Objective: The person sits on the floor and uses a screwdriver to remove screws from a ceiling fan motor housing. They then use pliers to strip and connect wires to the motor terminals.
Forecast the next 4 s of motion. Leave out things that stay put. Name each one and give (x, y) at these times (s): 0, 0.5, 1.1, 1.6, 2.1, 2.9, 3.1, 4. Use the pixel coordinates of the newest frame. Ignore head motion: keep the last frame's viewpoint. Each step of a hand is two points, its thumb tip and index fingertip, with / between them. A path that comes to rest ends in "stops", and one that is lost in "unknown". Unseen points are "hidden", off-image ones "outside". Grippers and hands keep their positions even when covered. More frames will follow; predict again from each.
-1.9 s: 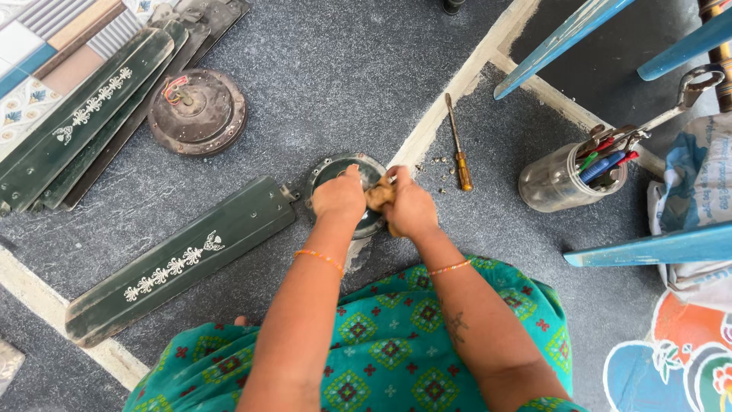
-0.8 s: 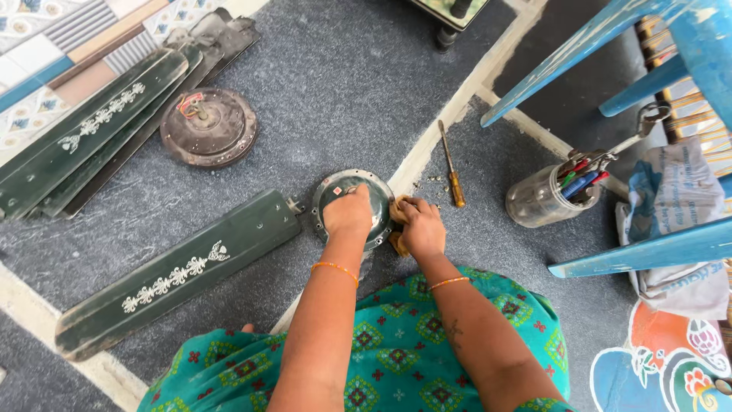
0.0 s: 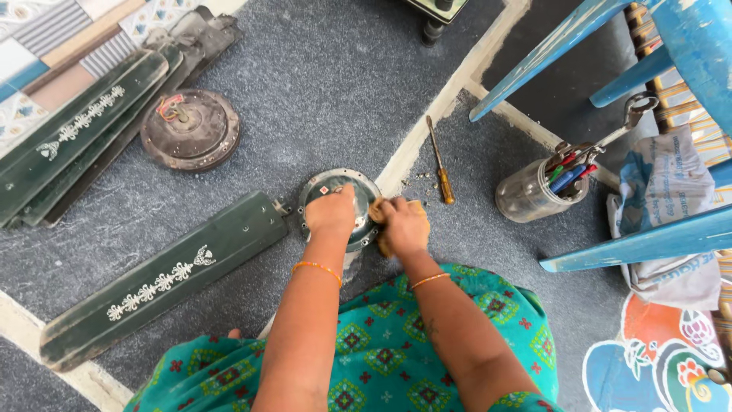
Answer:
tan cloth rag: (385, 225) (463, 171) (421, 257) stops
right hand: (393, 220)/(385, 207) (479, 163)/(481, 149) (396, 220)/(397, 207) (432, 202)/(435, 200) (431, 198)/(436, 194) (437, 196)/(440, 193) (444, 187)/(448, 184) (438, 177)/(439, 173)

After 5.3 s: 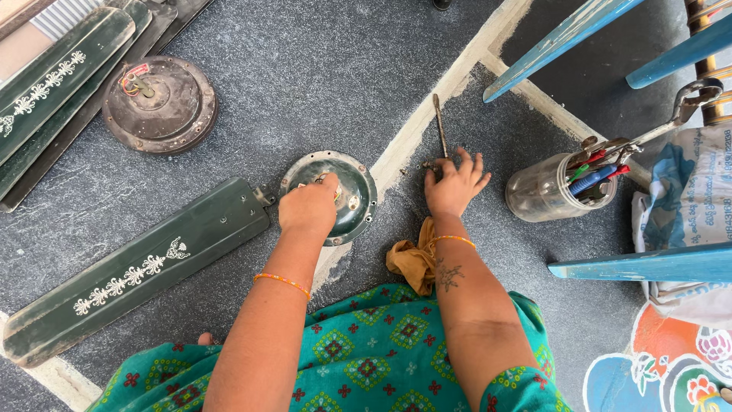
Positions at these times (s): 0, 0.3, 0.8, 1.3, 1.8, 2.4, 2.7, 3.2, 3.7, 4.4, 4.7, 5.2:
tan cloth rag: (414, 260) (414, 260) (414, 260) (414, 260) (414, 260) (414, 260) (414, 260) (414, 260) (395, 261) (374, 262) (377, 251) (375, 250)
left hand: (320, 197)/(327, 188) (321, 196)/(327, 187) (318, 195)/(325, 188) (318, 195)/(324, 189) (319, 195)/(324, 187) (317, 196)/(323, 188) (315, 196)/(321, 187) (317, 194)/(323, 187) (322, 197)/(324, 190) (323, 201)/(326, 192) (321, 195)/(325, 189) (337, 195)/(328, 187)
right hand: (428, 174)/(433, 168) (437, 174)/(436, 173) (429, 175)/(435, 173) (439, 159)/(439, 154) (409, 175)/(409, 169) (436, 179)/(437, 165) (441, 176)/(443, 161) (412, 224)/(440, 208) (406, 210)/(413, 208) (359, 232)/(356, 223) (369, 202)/(373, 193) (361, 201)/(364, 190)

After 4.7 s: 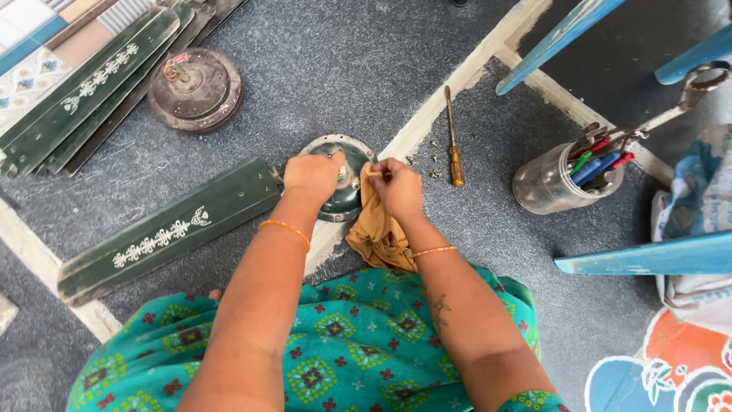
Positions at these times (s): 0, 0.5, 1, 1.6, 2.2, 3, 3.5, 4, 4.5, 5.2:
tan cloth rag: (379, 229) (381, 227) (382, 228) (382, 231) (402, 229) stops
yellow-handled screwdriver: (452, 137) (452, 137) (452, 137) (452, 137) (453, 145) (441, 162) (431, 213) (425, 211) (435, 213) (424, 212)
green fan motor housing: (336, 177) (344, 177) (344, 178) (344, 180) (353, 181) stops
left hand: (327, 170)/(331, 166) (341, 171)/(333, 163) (349, 163)/(334, 166) (350, 168)/(337, 167) (327, 196)/(322, 173) (326, 182)/(312, 160) (332, 178)/(325, 170) (344, 171)/(350, 159) (347, 188)/(338, 176) (364, 191)/(352, 179)
right hand: (371, 179)/(376, 171) (364, 178)/(368, 169) (363, 179)/(361, 171) (376, 178)/(368, 174) (456, 174)/(470, 174) (410, 221)/(414, 192) (449, 239)/(450, 224) (458, 228)/(456, 221) (464, 228)/(460, 220) (443, 241)/(447, 227)

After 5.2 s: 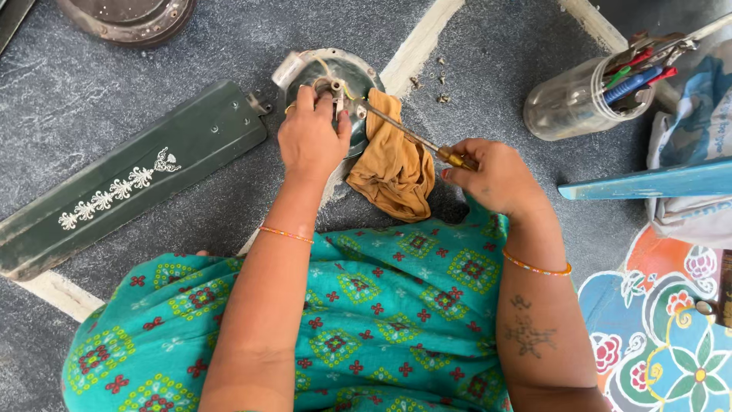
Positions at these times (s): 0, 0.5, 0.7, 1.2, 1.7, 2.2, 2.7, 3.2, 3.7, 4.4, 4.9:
yellow-handled screwdriver: (421, 140) (420, 139) (413, 141) (413, 141) (544, 95) (623, 49) stops
clear plastic tool jar: (586, 98) (586, 98) (586, 98) (586, 98) (586, 98) (586, 98) (590, 110) (598, 113) (590, 117) (593, 110) (577, 110)
large steel ring wrench: (707, 30) (707, 30) (707, 30) (707, 30) (707, 30) (707, 30) (705, 52) (681, 83) (649, 91) (643, 111) (616, 85)
left hand: (345, 114)/(329, 98) (338, 113)/(329, 96) (334, 114)/(327, 96) (332, 113)/(330, 94) (329, 110)/(330, 88) (331, 101)/(328, 81) (379, 100)/(377, 80) (616, 119)/(647, 55) (612, 144)/(660, 56) (621, 140)/(677, 81) (646, 112)/(663, 81)
right hand: (445, 176)/(448, 158) (444, 159)/(446, 160) (443, 158)/(445, 159) (444, 157)/(446, 153) (526, 129)/(522, 126) (523, 112)/(524, 113) (607, 128)/(615, 125) (608, 147)/(615, 140) (598, 152)/(608, 144) (618, 137)/(666, 122) (610, 123)/(636, 100)

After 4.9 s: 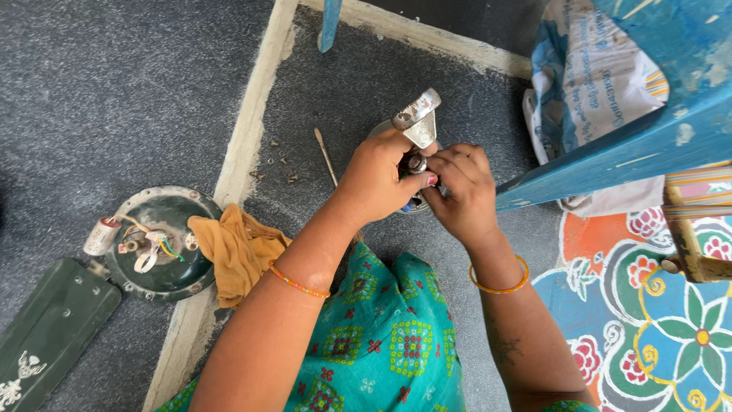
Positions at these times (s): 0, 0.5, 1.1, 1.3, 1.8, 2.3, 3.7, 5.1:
clear plastic tool jar: (406, 166) (411, 169) (413, 170) (415, 163) (404, 166) (403, 171) (425, 180) (418, 182)
large steel ring wrench: (421, 137) (400, 127) (419, 138) (429, 140) (398, 140) (409, 142) (494, 222) (495, 202)
left hand: (432, 178)/(430, 146) (426, 160)/(412, 138) (434, 156)/(426, 149) (421, 168)/(423, 154) (387, 158)/(400, 138) (406, 167)/(378, 93) (413, 205)/(402, 176) (258, 208)/(244, 190)
right hand: (423, 183)/(427, 163) (417, 175)/(427, 156) (423, 175)/(435, 165) (429, 164)/(439, 157) (406, 165)/(414, 155) (399, 166)/(396, 146) (441, 195)/(462, 194) (445, 196)/(445, 186)

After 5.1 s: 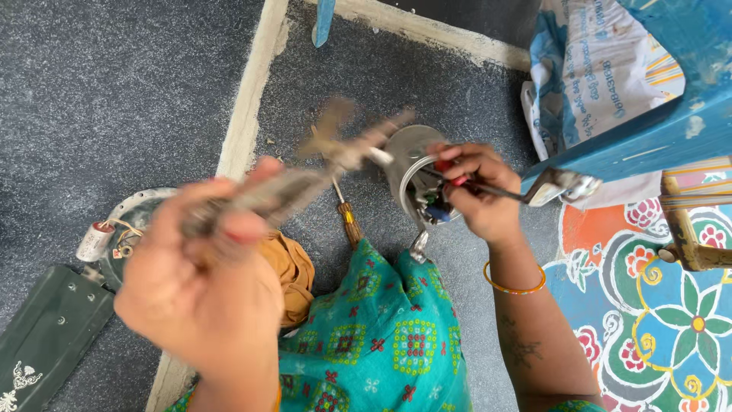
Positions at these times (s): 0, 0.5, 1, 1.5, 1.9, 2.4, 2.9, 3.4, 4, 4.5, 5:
large steel ring wrench: (503, 192) (517, 187) (502, 192) (489, 208) (487, 203) (493, 198) (485, 198) (488, 189) (474, 194) (481, 199) (488, 193)
rusty scissors: (341, 140) (331, 136) (322, 175) (311, 184) stops
long metal pincer tongs: (280, 189) (327, 161) (330, 193) (322, 197) stops
small silver spanner: hidden hidden hidden hidden hidden hidden hidden hidden (309, 207) (328, 215) (328, 215)
left hand: (263, 212)/(247, 193) (285, 154)/(289, 154) (292, 209)/(278, 225) (397, 224)/(423, 198) (430, 227)/(412, 219) (422, 205)/(416, 201) (415, 201)/(402, 200) (429, 193)/(427, 170) (296, 201)/(292, 197) (424, 205)/(414, 193) (418, 179)/(416, 170)
right hand: (451, 187)/(451, 177) (462, 179)/(461, 169) (446, 182)/(448, 174) (441, 194)/(441, 186) (437, 194)/(436, 184) (444, 189)/(443, 180) (439, 191)/(435, 180) (437, 181)/(440, 173) (431, 190)/(427, 183) (432, 180)/(423, 180) (444, 168)/(423, 160)

